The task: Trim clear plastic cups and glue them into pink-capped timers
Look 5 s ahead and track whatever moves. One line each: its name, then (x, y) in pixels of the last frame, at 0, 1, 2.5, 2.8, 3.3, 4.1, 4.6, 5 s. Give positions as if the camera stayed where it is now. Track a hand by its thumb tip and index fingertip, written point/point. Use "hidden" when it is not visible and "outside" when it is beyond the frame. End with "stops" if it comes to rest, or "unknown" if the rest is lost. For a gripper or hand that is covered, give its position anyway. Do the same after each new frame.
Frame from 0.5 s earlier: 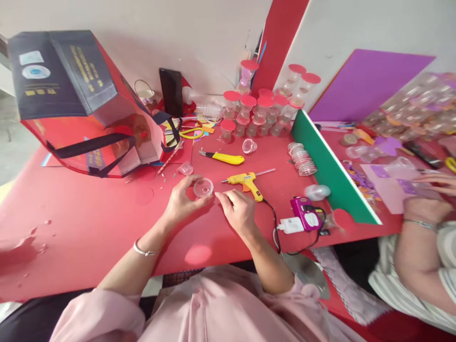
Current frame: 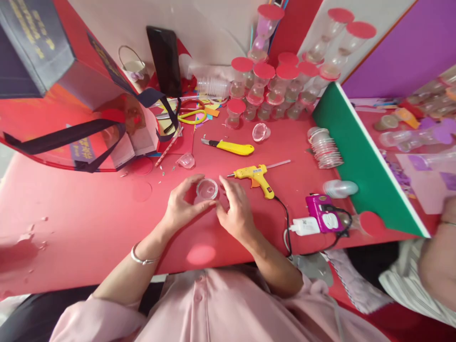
left hand: (213, 202)/(202, 178) (201, 191)/(201, 196) (200, 200)/(205, 183) (202, 204)/(200, 180) (200, 207)/(203, 189) (208, 202)/(204, 182) (207, 199)/(200, 177) (205, 197)/(198, 172)
right hand: (220, 198)/(220, 175) (216, 201)/(210, 187) (213, 205)/(221, 181) (215, 203)/(210, 195) (211, 207)/(209, 209) (212, 209)/(216, 212) (218, 201)/(217, 201) (220, 201)/(217, 195)

